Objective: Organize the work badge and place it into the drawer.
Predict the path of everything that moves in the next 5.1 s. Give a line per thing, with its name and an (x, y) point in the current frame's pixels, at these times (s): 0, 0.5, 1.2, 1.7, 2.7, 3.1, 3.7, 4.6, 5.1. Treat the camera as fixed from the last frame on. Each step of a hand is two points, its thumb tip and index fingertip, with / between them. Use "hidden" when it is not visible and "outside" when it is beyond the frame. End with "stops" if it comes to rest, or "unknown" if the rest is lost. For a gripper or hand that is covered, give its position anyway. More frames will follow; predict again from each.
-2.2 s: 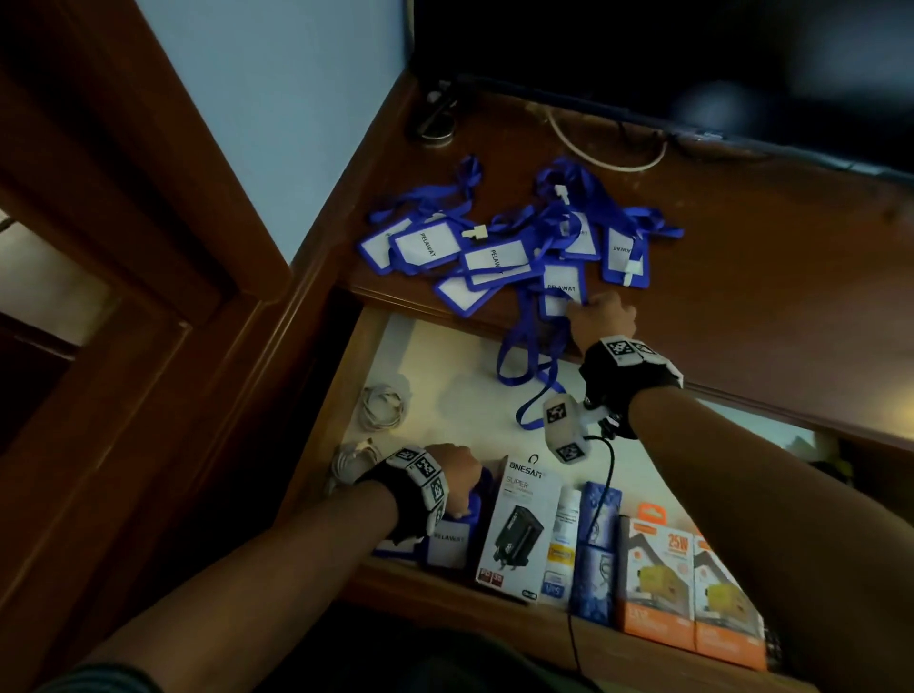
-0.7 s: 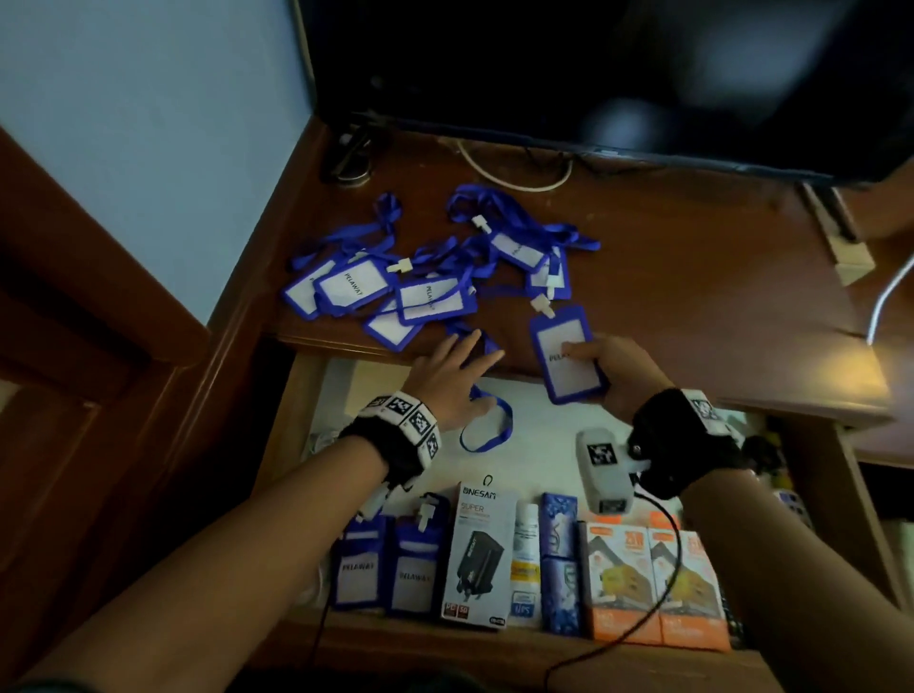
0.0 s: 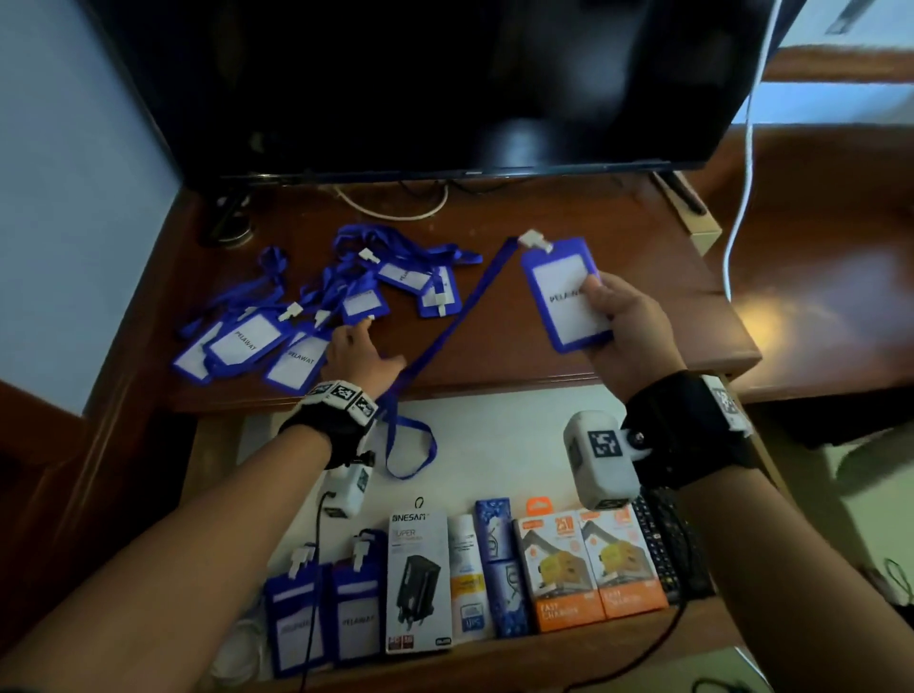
blue work badge with lanyard: (567, 294) (604, 386) (538, 513) (449, 532) (287, 466) (286, 462) (398, 539) (323, 480) (404, 635)
left hand: (402, 356)/(367, 322) (473, 371)/(480, 374) (533, 465)/(513, 407) (431, 469)/(419, 416) (267, 455)/(273, 451) (279, 446)/(274, 449) (357, 541)/(359, 529) (305, 474)/(302, 463) (354, 588)/(363, 590)
right hand: (584, 282)/(571, 279) (609, 379)/(609, 372) (553, 406)/(539, 398) (454, 526)/(449, 532) (428, 497)/(483, 537) (415, 526)/(461, 551) (445, 493)/(447, 512) (375, 522)/(392, 564) (366, 541)/(404, 566)

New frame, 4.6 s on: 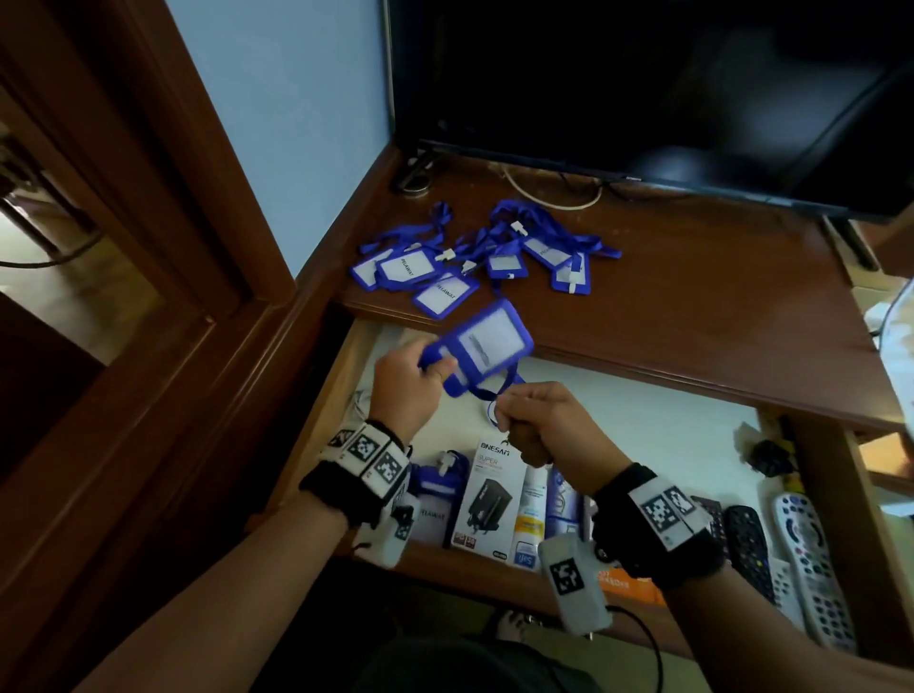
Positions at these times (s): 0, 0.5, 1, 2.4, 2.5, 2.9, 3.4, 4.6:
blue work badge with lanyard: (481, 346) (516, 468) (513, 355) (386, 508) stops
blue work badge with lanyard: (446, 293) (446, 293) (446, 293) (477, 323) (479, 324) (497, 342) (605, 346) (796, 390)
left hand: (450, 358)/(447, 351) (470, 444)/(482, 441) (488, 376)/(495, 359) (399, 468)/(392, 465) (399, 470)/(400, 464) (433, 395)/(435, 362) (519, 360)/(517, 356) (463, 307)/(458, 286)
right hand: (501, 400)/(511, 429) (496, 405)/(517, 438) (500, 397)/(506, 408) (480, 355)/(484, 325) (482, 355)/(485, 327) (501, 358)/(501, 348) (600, 347)/(604, 323) (814, 396)/(825, 389)

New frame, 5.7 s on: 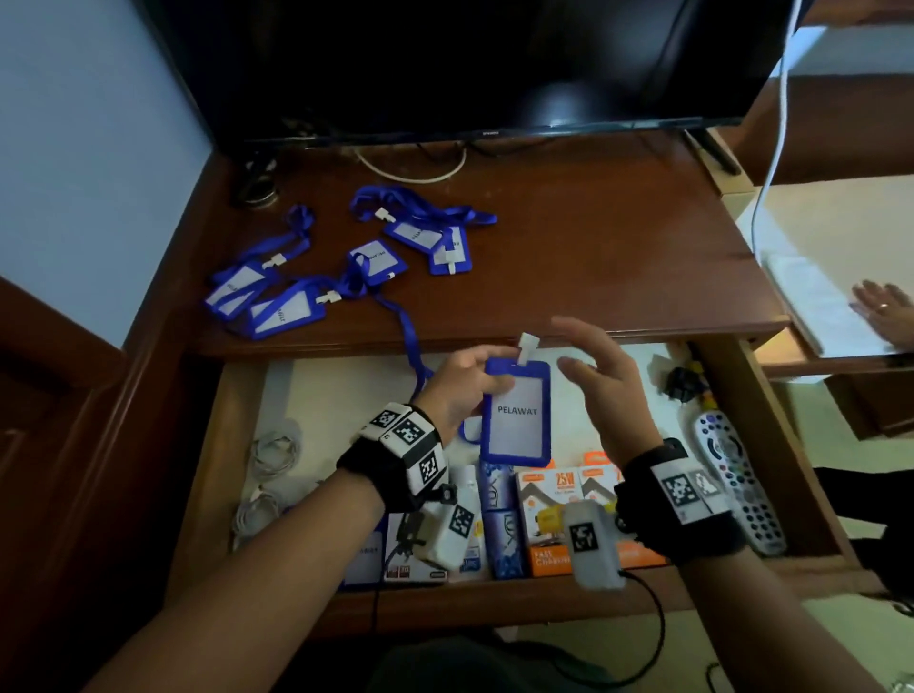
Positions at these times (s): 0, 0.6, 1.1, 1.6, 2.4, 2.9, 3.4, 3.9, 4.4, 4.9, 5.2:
blue work badge with lanyard: (517, 412) (497, 401) (463, 439) (451, 455) (389, 372) (363, 368) (443, 568) (445, 522) (416, 459) (401, 386) (380, 359)
left hand: (512, 381)/(523, 355) (472, 382)/(459, 356) (429, 441)/(436, 403) (422, 466)/(420, 454) (365, 395)/(370, 395) (346, 391)/(352, 393) (409, 563)/(398, 563) (390, 534)/(405, 530) (372, 478)/(389, 464) (372, 412)/(381, 413) (358, 386)/(363, 388)
right hand: (560, 365)/(549, 328) (510, 404)/(511, 409) (475, 425)/(489, 449) (454, 433)/(464, 449) (432, 458)/(447, 471) (426, 460)/(428, 476) (439, 500)/(449, 515) (430, 509)/(438, 517) (407, 506)/(425, 516) (388, 479)/(368, 464) (386, 423)/(391, 456)

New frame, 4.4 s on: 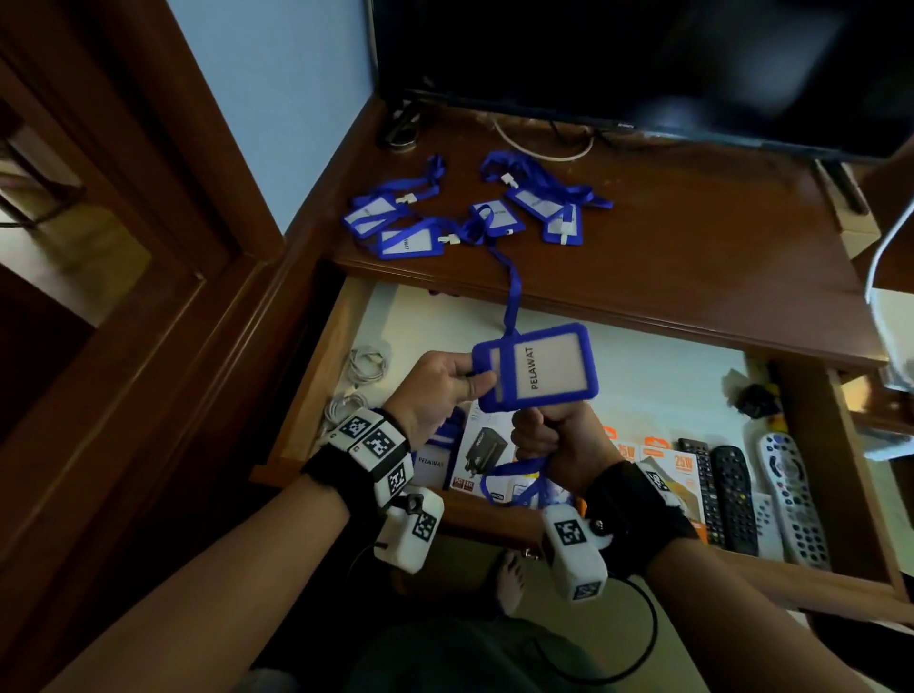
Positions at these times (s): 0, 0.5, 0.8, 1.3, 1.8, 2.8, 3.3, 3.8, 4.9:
blue work badge with lanyard: (536, 367) (532, 302) (517, 274) (507, 329) (535, 376) (421, 387) (381, 426) (374, 430) (382, 446)
blue work badge with lanyard: (497, 217) (497, 217) (497, 217) (497, 217) (497, 217) (497, 217) (491, 213) (499, 232) (590, 342)
left hand: (491, 376)/(510, 367) (497, 326)/(507, 328) (487, 304)/(492, 307) (494, 351)/(485, 362) (495, 374)/(509, 368) (388, 390)/(380, 390) (386, 414)/(383, 411) (392, 423)/(387, 407) (592, 340)/(586, 312)
right hand: (522, 401)/(532, 416) (503, 382)/(482, 370) (507, 339)/(507, 366) (514, 337)/(513, 365) (527, 348)/(536, 374) (529, 364)/(525, 373) (482, 238)/(489, 222) (494, 252)/(502, 237) (626, 350)/(611, 331)

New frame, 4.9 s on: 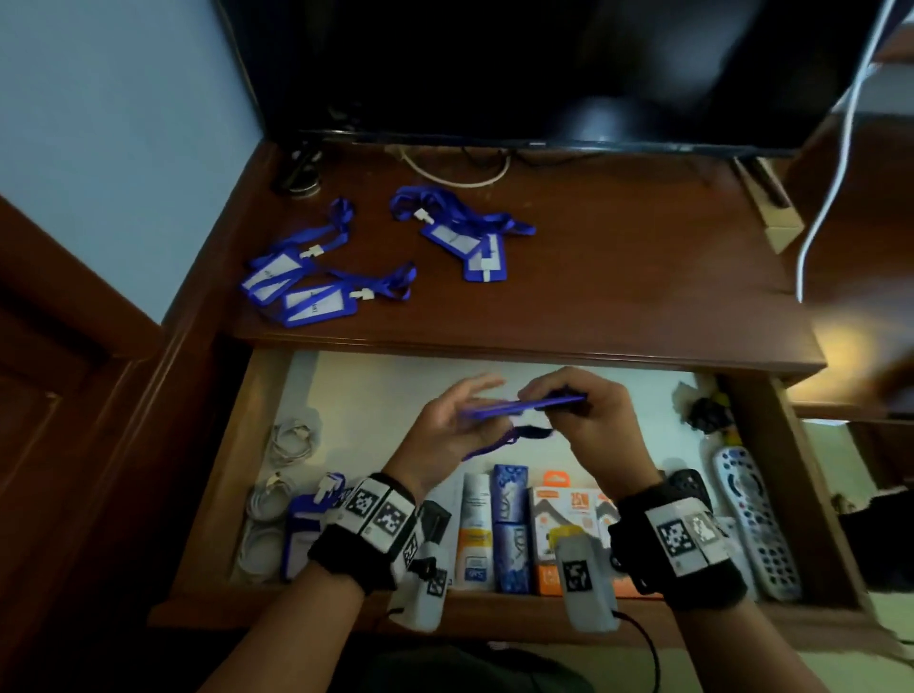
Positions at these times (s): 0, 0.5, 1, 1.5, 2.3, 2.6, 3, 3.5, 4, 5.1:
blue work badge with lanyard: (517, 406) (531, 422) (387, 375) (399, 368) (395, 471) (390, 461) (400, 400) (410, 418) (421, 437) (448, 524)
left hand: (509, 418)/(504, 379) (485, 401)/(504, 399) (372, 365)/(372, 344) (393, 371)/(394, 349) (383, 476)/(374, 451) (381, 458)/(384, 425) (394, 400)/(389, 370) (362, 373)/(389, 392) (409, 427)/(405, 437) (430, 498)/(425, 493)
right hand: (553, 416)/(530, 403) (564, 409)/(544, 385) (480, 338)/(482, 322) (415, 346)/(425, 343) (405, 425)/(433, 445) (414, 384)/(443, 422) (418, 396)/(414, 396) (421, 404)/(425, 411) (423, 422)/(438, 436) (471, 415)/(482, 454)

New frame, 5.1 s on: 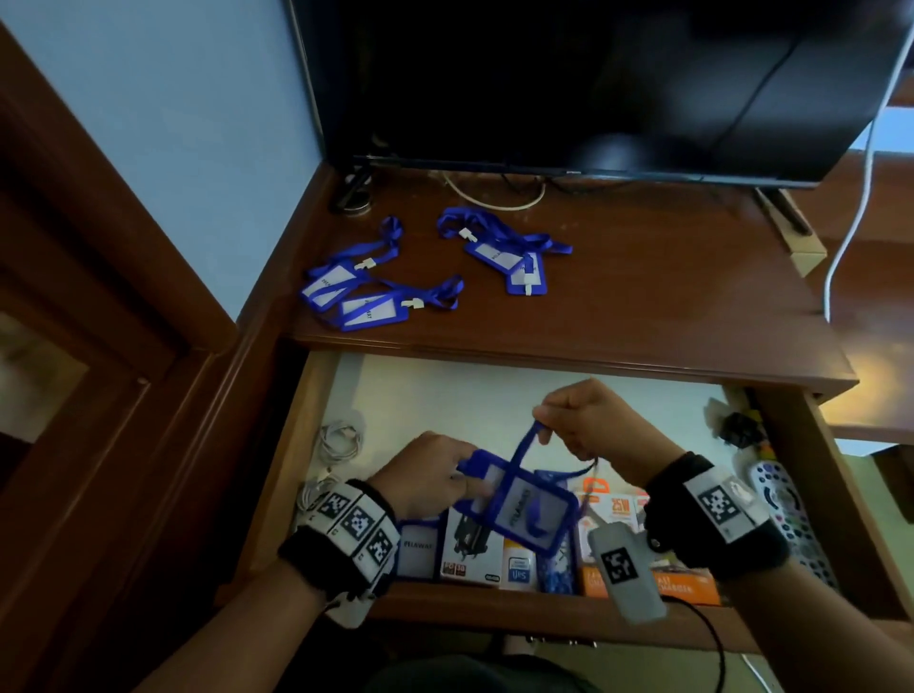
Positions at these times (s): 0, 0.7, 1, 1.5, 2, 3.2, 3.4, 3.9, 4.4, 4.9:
blue work badge with lanyard: (520, 502) (498, 384) (483, 367) (503, 497) (498, 468) (382, 386) (381, 421) (407, 514) (413, 526) (442, 505)
blue work badge with lanyard: (371, 309) (371, 309) (371, 309) (371, 309) (371, 309) (371, 309) (371, 309) (406, 324) (484, 348) (524, 443)
left hand: (491, 485)/(484, 482) (465, 392)/(486, 381) (450, 372)/(455, 365) (480, 478)/(465, 484) (468, 445)/(471, 437) (356, 389)/(353, 386) (371, 410)/(360, 407) (423, 497)/(432, 489) (432, 504)/(433, 484) (460, 392)/(494, 432)
right hand: (535, 406)/(545, 441) (497, 441)/(507, 472) (500, 433)/(508, 475) (487, 462)/(509, 487) (488, 408)/(512, 439) (396, 397)/(390, 410) (405, 350)/(399, 351) (420, 371)/(423, 315) (502, 364)/(509, 357) (556, 436)/(532, 426)

